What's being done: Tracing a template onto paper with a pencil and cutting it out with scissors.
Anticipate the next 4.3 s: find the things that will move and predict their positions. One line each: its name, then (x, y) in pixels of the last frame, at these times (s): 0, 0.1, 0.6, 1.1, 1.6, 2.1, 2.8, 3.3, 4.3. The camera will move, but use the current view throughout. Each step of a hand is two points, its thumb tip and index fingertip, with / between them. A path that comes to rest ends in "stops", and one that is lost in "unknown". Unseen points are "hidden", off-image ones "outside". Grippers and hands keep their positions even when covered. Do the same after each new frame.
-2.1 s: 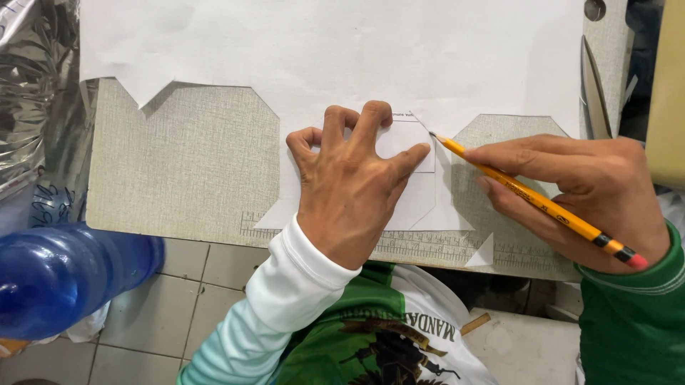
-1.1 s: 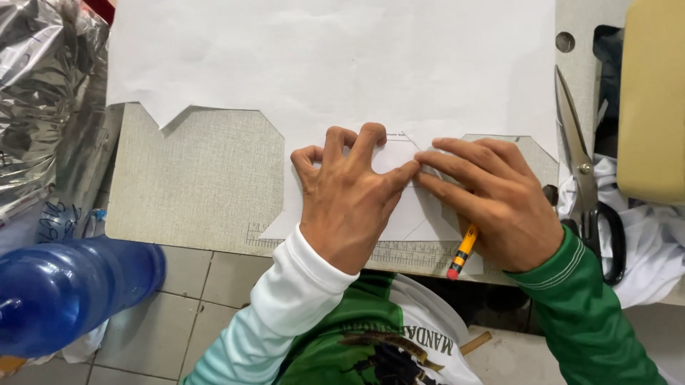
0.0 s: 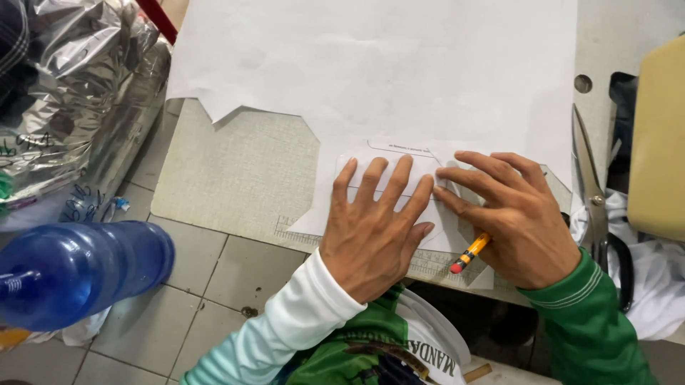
yellow pencil with red eraser: (481, 242) (479, 241) (498, 236) (467, 136) (464, 131) (462, 136) (517, 153) (541, 160) (441, 81)
right hand: (465, 204)/(432, 191) (464, 205)/(430, 190) (473, 192)/(443, 174) (436, 138)/(433, 126) (422, 134)/(419, 124) (417, 140)/(416, 129) (466, 158)/(461, 144) (483, 163)/(486, 150) (396, 99)/(397, 103)

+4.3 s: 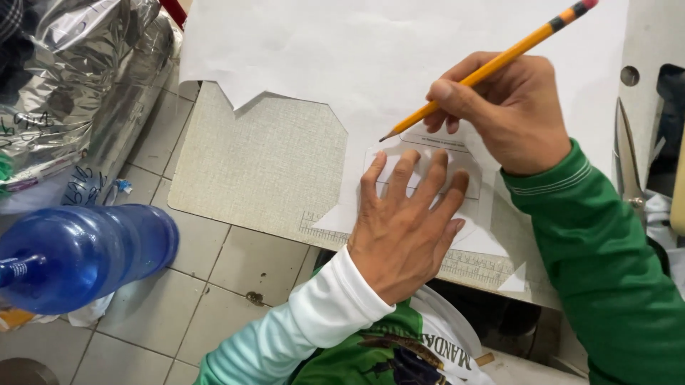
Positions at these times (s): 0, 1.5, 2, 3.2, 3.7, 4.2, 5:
yellow pencil with red eraser: (488, 70) (545, 64) (490, 164) (440, 169) (434, 168) (418, 165) (407, 175)
left hand: (459, 218)/(460, 174) (455, 221)/(456, 173) (460, 221)/(463, 182) (445, 228)/(464, 179) (452, 222)/(455, 172) (443, 195)/(449, 191) (373, 145)/(366, 167)
right hand: (434, 88)/(433, 92) (480, 76)/(475, 64) (475, 163)/(455, 144) (453, 169)/(456, 158) (446, 164)/(434, 159) (436, 167)/(414, 160) (430, 170)/(398, 162)

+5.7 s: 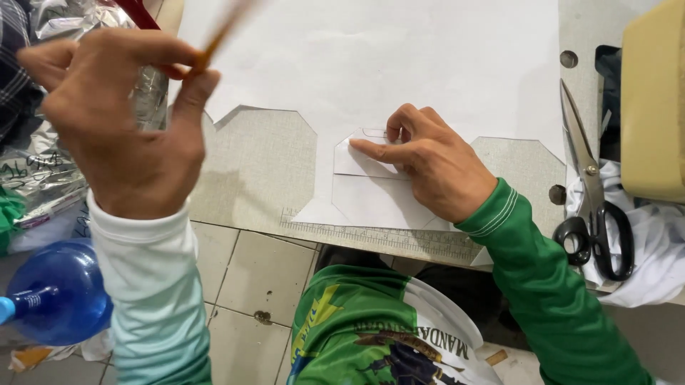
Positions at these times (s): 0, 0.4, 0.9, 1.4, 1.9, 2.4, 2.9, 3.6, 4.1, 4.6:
yellow pencil with red eraser: (217, 41) (183, 146) (269, 202) (278, 202) (289, 212) (298, 235) (285, 242) (255, 218) (441, 334) outside
small white paper template: (380, 156) (380, 156) (380, 156) (380, 156) (380, 156) (380, 156) (380, 156) (497, 139) (511, 146) (511, 146)
left hand: (216, 57)/(190, 54) (277, 138)/(248, 126) (317, 161)/(313, 160) (322, 164)/(318, 159) (326, 161)/(322, 161) (326, 173)/(323, 182) (323, 179)/(318, 180) (286, 166)/(272, 153) (498, 302)/(475, 303) (416, 219)/(410, 196)
right hand: (413, 152)/(355, 145) (409, 152)/(351, 152) (411, 151)/(347, 155) (413, 152)/(348, 156) (411, 152)/(347, 156) (411, 150)/(348, 154) (413, 149)/(348, 153) (510, 158)/(495, 127) (486, 289)/(488, 266) outside

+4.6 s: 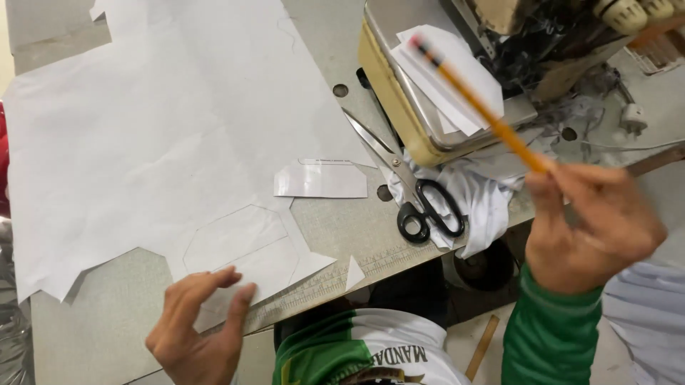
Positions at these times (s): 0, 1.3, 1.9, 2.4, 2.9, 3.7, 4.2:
yellow pencil with red eraser: (487, 112) (482, 81) stops
small white paper template: (320, 180) (320, 180) (337, 182) (396, 83) (463, 95) (440, 82) (440, 82)
left hand: (253, 286)/(232, 274) (257, 260)/(246, 253) (326, 197)/(328, 165) (358, 107)/(396, 57) (437, 98)/(465, 82) (337, 382)/(308, 371) (240, 273)/(239, 250)
right hand: (520, 171)/(544, 162) (395, 222)/(405, 210) (403, 215)/(408, 203) (402, 217)/(409, 204) (400, 221)/(407, 206) (404, 226)/(404, 202) (420, 216)/(407, 174)

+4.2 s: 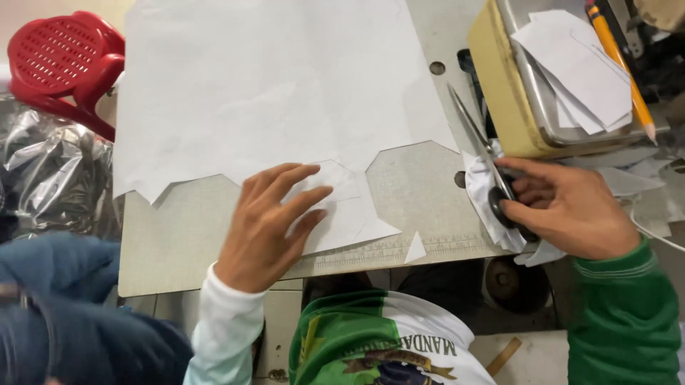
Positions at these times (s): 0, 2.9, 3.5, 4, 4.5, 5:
black-handled metal scissors: (487, 155) (422, 294) (433, 314) (433, 314) (437, 322) (447, 341)
large white paper sheet: (273, 91) (260, 137) (267, 140) (269, 142) (274, 138) (277, 137)
left hand: (322, 212)/(328, 189) (365, 221)/(344, 168) (368, 215)/(345, 168) (369, 215)/(345, 171) (370, 208)/(349, 171) (372, 204)/(350, 171)
right hand: (503, 205)/(499, 161) (450, 354)/(441, 310) (461, 374)/(453, 324) (463, 372)/(451, 325) outside/(454, 336) outside/(461, 355)

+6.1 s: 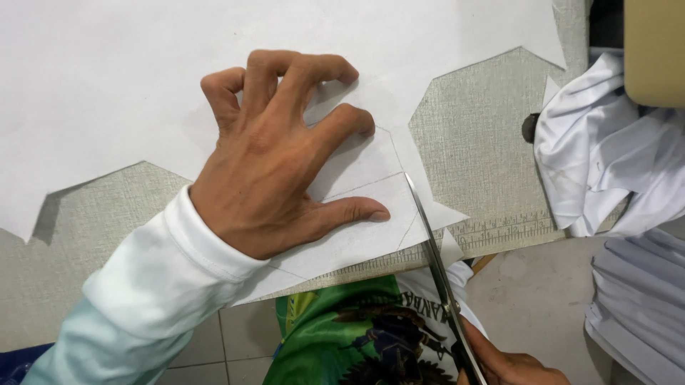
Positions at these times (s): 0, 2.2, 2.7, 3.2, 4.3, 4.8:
black-handled metal scissors: (452, 308) hidden hidden hidden (452, 287) (448, 289)
large white paper sheet: (195, 62) outside outside (181, 11) (218, 38) (225, 38)
left hand: (398, 222)/(352, 143) (396, 234)/(365, 147) (395, 230)/(366, 138) (399, 237)/(363, 155) (402, 232)/(366, 155) (405, 235)/(369, 158)

